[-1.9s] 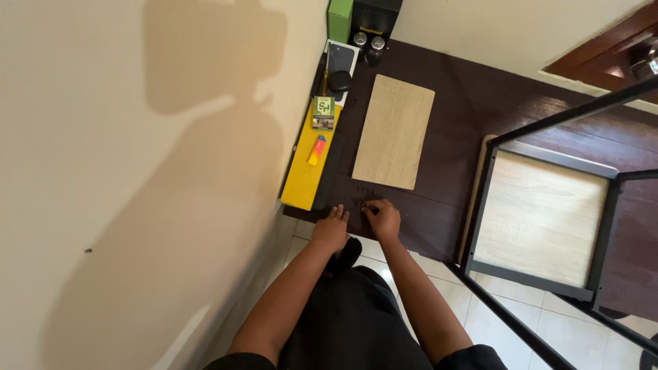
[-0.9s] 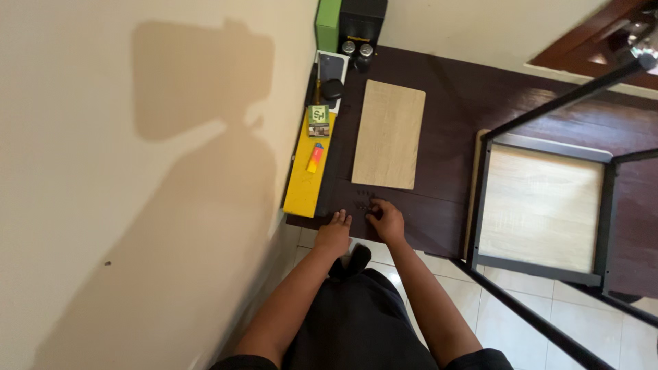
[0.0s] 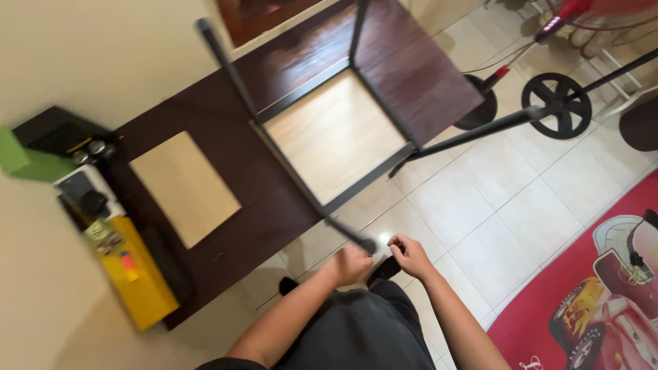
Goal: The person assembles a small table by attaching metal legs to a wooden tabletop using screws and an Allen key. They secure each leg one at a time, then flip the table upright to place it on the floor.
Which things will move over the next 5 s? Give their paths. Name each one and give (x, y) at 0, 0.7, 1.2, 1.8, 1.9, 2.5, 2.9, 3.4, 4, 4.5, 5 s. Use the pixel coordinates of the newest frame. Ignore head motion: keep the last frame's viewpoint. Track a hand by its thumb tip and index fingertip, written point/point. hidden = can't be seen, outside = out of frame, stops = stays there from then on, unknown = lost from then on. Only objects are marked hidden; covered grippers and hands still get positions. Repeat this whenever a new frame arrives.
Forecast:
small silver Allen key: hidden (432, 163) (393, 99) (359, 82) (359, 81) (372, 67) (371, 72) stops
left hand: (366, 268)/(362, 267) (427, 163)/(425, 164) (389, 106)/(388, 106) (359, 96)/(356, 95) (360, 96)/(356, 92) (369, 100)/(355, 68) (375, 101)/(366, 63) (374, 101)/(366, 65) stops
right hand: (392, 247)/(391, 245) (438, 161)/(435, 161) (395, 95)/(391, 96) (357, 83)/(358, 83) (361, 84)/(361, 83) (378, 73)/(377, 73) stops

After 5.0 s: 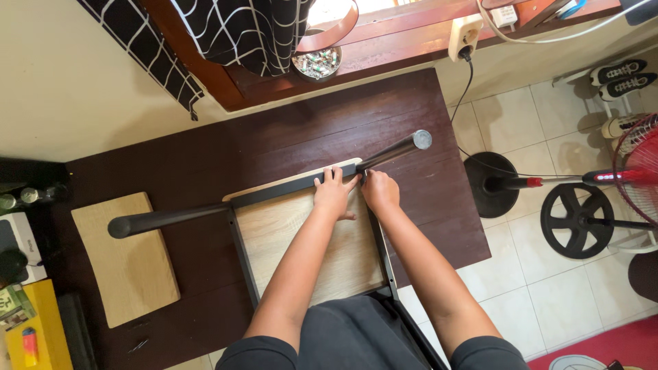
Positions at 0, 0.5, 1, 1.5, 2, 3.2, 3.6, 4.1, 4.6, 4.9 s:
left hand: (353, 221)/(360, 174) (352, 221)/(359, 173) (352, 221)/(359, 173) (352, 223)/(359, 174) (352, 223)/(359, 175) (356, 183)/(358, 185) (358, 179)/(361, 179) (359, 177)/(359, 178) (358, 182)/(359, 184) (355, 182)/(357, 182)

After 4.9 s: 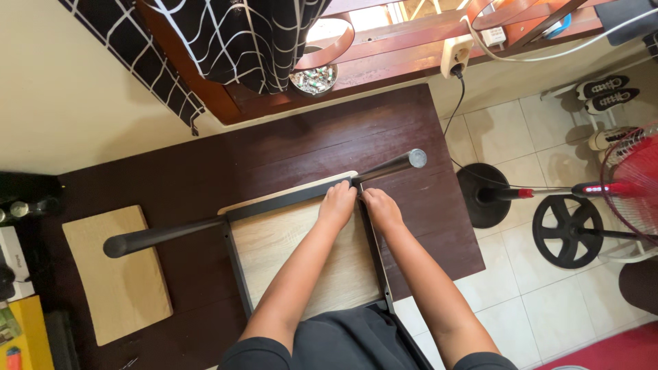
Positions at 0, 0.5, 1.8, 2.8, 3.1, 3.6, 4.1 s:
left hand: (350, 196)/(352, 196) (357, 199)/(346, 201) (363, 196)/(354, 212) (341, 214)/(340, 181) stops
right hand: (366, 201)/(362, 198) (364, 197)/(362, 197) (364, 202)/(362, 194) (367, 197)/(361, 190) (370, 187)/(367, 183) (365, 193)/(364, 191) (358, 195)/(362, 193)

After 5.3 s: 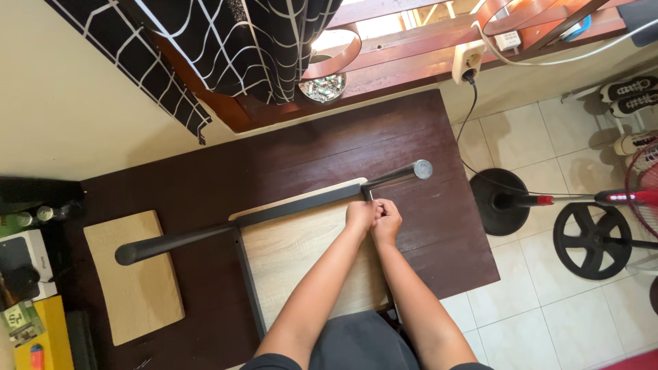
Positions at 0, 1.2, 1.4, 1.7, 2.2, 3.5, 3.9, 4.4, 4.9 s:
left hand: (376, 202)/(380, 207) (370, 201)/(370, 208) (366, 200)/(364, 204) (367, 207)/(371, 204) (374, 206)/(370, 206) (371, 204)/(367, 209) (370, 200)/(364, 206) (376, 205)/(370, 204) (367, 197)/(375, 205)

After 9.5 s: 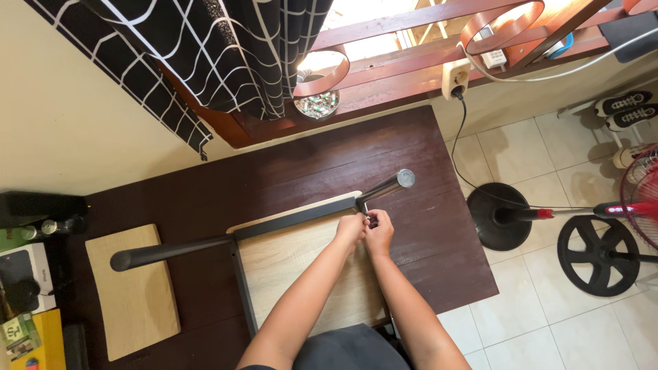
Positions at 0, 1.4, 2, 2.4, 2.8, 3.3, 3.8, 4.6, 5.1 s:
small silver Allen key: (366, 212) (380, 205) (373, 203) (376, 207) (393, 232) (421, 282) outside outside outside
black screw: hidden hidden hidden hidden hidden (409, 315) outside outside outside
left hand: (365, 214)/(368, 222) (365, 214)/(363, 214) (367, 215)/(365, 210) (370, 222)/(368, 217) (390, 259)/(387, 251) (418, 315)/(414, 310) outside outside outside
right hand: (366, 219)/(369, 213) (375, 209)/(370, 207) (371, 212)/(370, 210) (375, 217)/(374, 216) (392, 244)/(390, 240) (418, 295)/(411, 290) outside outside outside

